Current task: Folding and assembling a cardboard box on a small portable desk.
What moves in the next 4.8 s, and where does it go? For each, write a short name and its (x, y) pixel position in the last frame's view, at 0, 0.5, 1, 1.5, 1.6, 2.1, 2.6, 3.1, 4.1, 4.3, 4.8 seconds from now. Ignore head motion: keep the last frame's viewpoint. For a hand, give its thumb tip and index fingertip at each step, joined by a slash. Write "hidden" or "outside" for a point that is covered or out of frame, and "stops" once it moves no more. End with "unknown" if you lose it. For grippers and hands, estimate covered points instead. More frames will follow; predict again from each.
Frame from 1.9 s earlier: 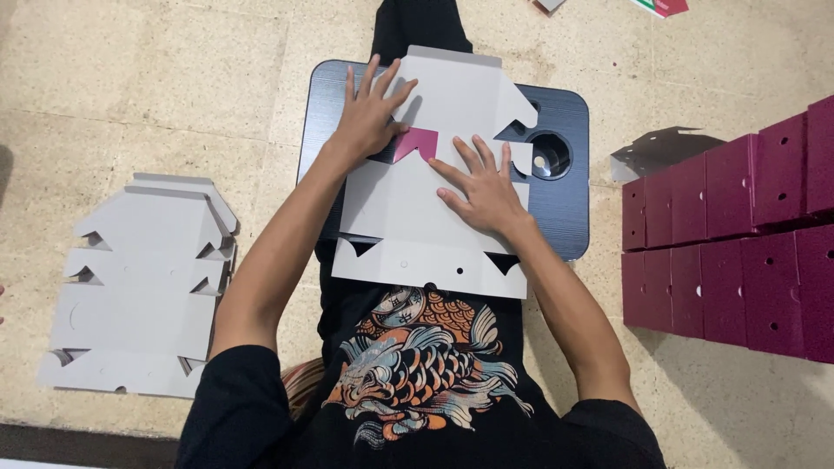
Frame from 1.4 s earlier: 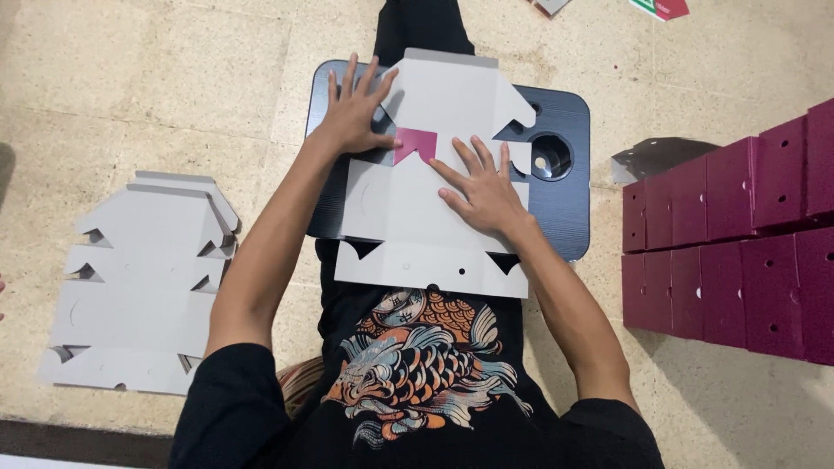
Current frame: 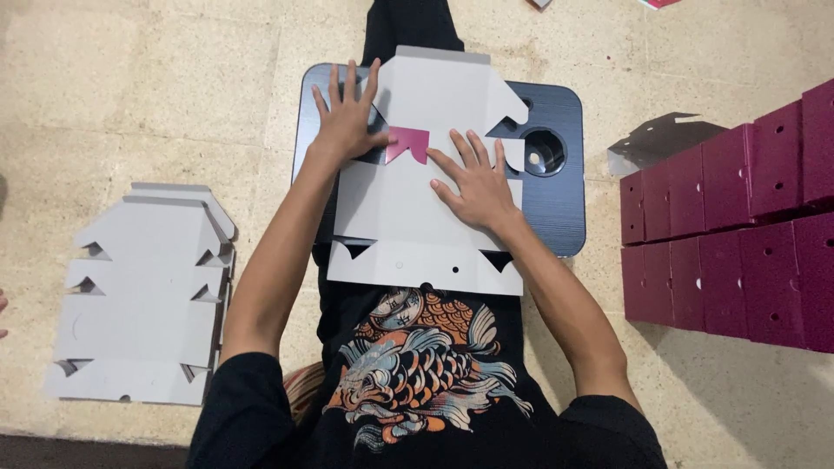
grey and magenta die-cut cardboard box blank: (433, 172) (434, 167) (433, 150) stops
left hand: (400, 139)/(375, 63) (376, 123)/(399, 66) (460, 218)/(476, 201) (468, 220)/(477, 186) (468, 223)/(478, 188) (464, 190)/(464, 155) (464, 195)/(468, 158) (463, 227)/(472, 162) (463, 234)/(468, 152) stops
right hand: (433, 182)/(429, 150) (437, 177)/(439, 143) (470, 135)/(464, 123) (527, 168)/(525, 174) (528, 168)/(525, 171) (481, 195)/(477, 179) (463, 217)/(487, 158) (468, 156)/(516, 112) (458, 191)/(497, 125) (468, 160)/(507, 109) (463, 180)/(497, 118)

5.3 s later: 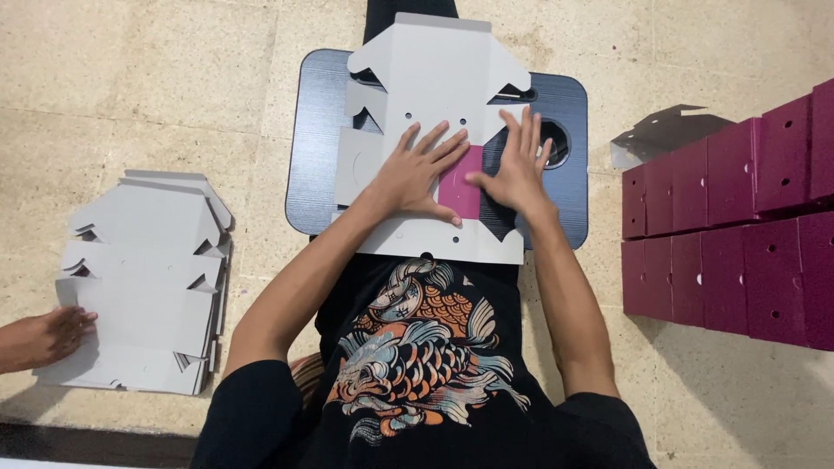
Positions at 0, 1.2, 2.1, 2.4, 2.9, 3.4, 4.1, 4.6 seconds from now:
left hand: (466, 228)/(472, 145) (461, 177)/(458, 117) (432, 175)/(434, 134) (366, 167)/(321, 134) (380, 170)/(343, 153) (406, 190)/(406, 155) (394, 202)/(343, 109) (396, 140)/(350, 56)
right hand: (460, 183)/(502, 113) (447, 228)/(448, 220) (418, 187)/(432, 146) (429, 180)/(432, 148) (455, 171)/(436, 150) (419, 200)/(430, 145) (412, 205)/(416, 173) (418, 203)/(413, 175)

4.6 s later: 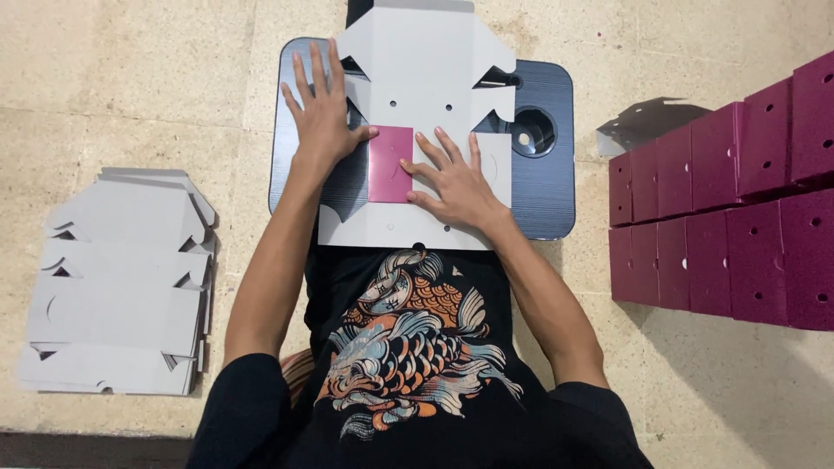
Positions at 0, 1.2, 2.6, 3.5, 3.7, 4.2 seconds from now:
left hand: (382, 132)/(331, 44) (382, 201)/(356, 96) (376, 119)/(368, 78) (377, 202)/(402, 153) (392, 205)/(423, 176) (390, 187)/(388, 169)
right hand: (405, 195)/(400, 166) (407, 194)/(401, 166) (406, 194)/(400, 170) (416, 198)/(421, 192) (408, 228)/(418, 204) (436, 250)/(404, 217)

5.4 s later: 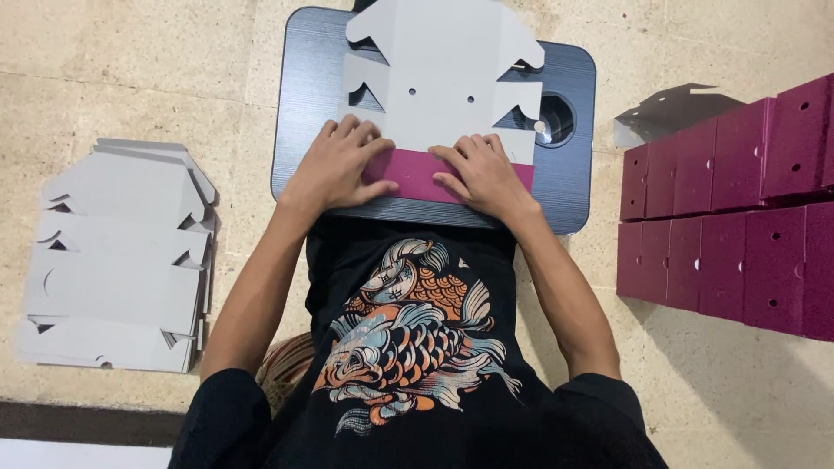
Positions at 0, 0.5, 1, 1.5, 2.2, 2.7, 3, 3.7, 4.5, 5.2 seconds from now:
left hand: (397, 189)/(391, 150) (412, 190)/(423, 141) (409, 177)/(424, 140) (406, 168)/(423, 143) (417, 191)/(425, 143) (416, 202)/(424, 144) (411, 175)/(426, 146) (407, 171)/(426, 147) (398, 155)/(411, 121) (403, 164)/(411, 124)
right hand: (433, 177)/(431, 149) (430, 188)/(428, 145) (470, 208)/(488, 121) (398, 202)/(407, 113) (410, 204)/(437, 109) (476, 206)/(508, 116) (423, 204)/(440, 112) (407, 205)/(433, 116) (400, 199)/(418, 115) (395, 200)/(417, 115)

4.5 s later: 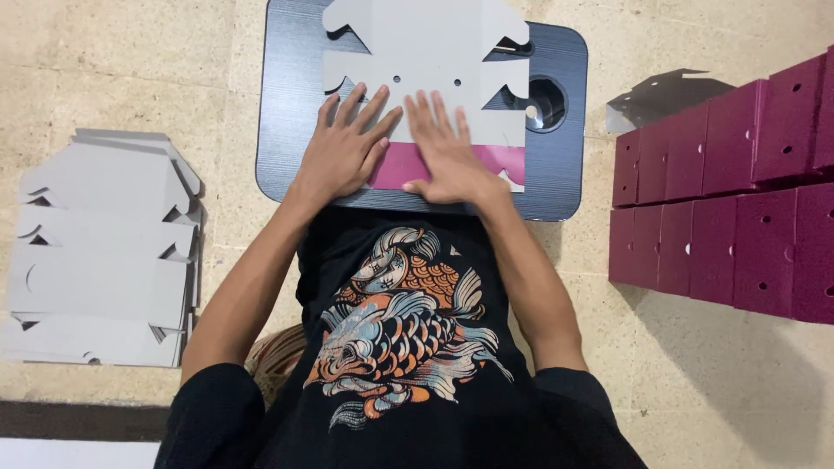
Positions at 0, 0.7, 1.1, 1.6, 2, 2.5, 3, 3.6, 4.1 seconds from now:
grey and magenta die-cut cardboard box blank: (426, 98) (428, 98) (426, 96) (444, 83) (466, 108) (481, 125) stops
left hand: (389, 142)/(402, 106) (394, 151)/(402, 109) (403, 194)/(407, 116) (396, 158)/(430, 124) (375, 142)/(385, 159) (350, 192)/(374, 175) (374, 180)/(374, 174) (376, 164)/(372, 129) (371, 172)/(313, 88)
right hand: (392, 187)/(409, 99) (387, 187)/(407, 99) (457, 190)/(494, 105) (478, 184)/(496, 166) (433, 194)/(434, 159) (398, 152)/(413, 103) (401, 154)/(400, 114) (380, 172)/(399, 126) (380, 172)/(400, 97)

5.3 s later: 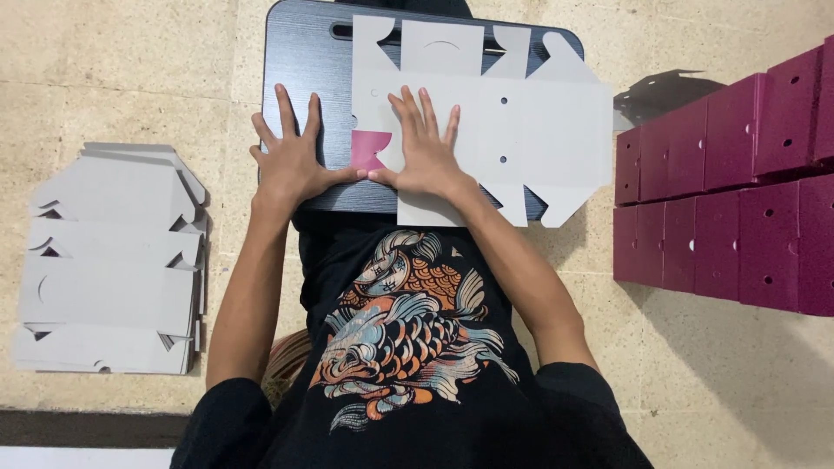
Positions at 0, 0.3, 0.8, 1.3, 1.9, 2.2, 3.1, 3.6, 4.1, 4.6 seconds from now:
left hand: (367, 174)/(312, 92) (364, 172)/(315, 94) (356, 173)/(319, 100) (356, 174)/(319, 100) (355, 172)/(318, 101) (338, 122)/(323, 80) (380, 37)/(372, 13) (387, 96)/(369, 93) (387, 122)/(377, 110) (393, 136)/(374, 112)
right hand: (363, 175)/(391, 97) (359, 177)/(392, 91) (379, 175)/(404, 94) (360, 172)/(389, 98) (377, 175)/(391, 103) (372, 158)/(389, 108) (366, 193)/(378, 117) (365, 190)/(380, 121) (387, 179)/(383, 121) (385, 79)/(409, 20)

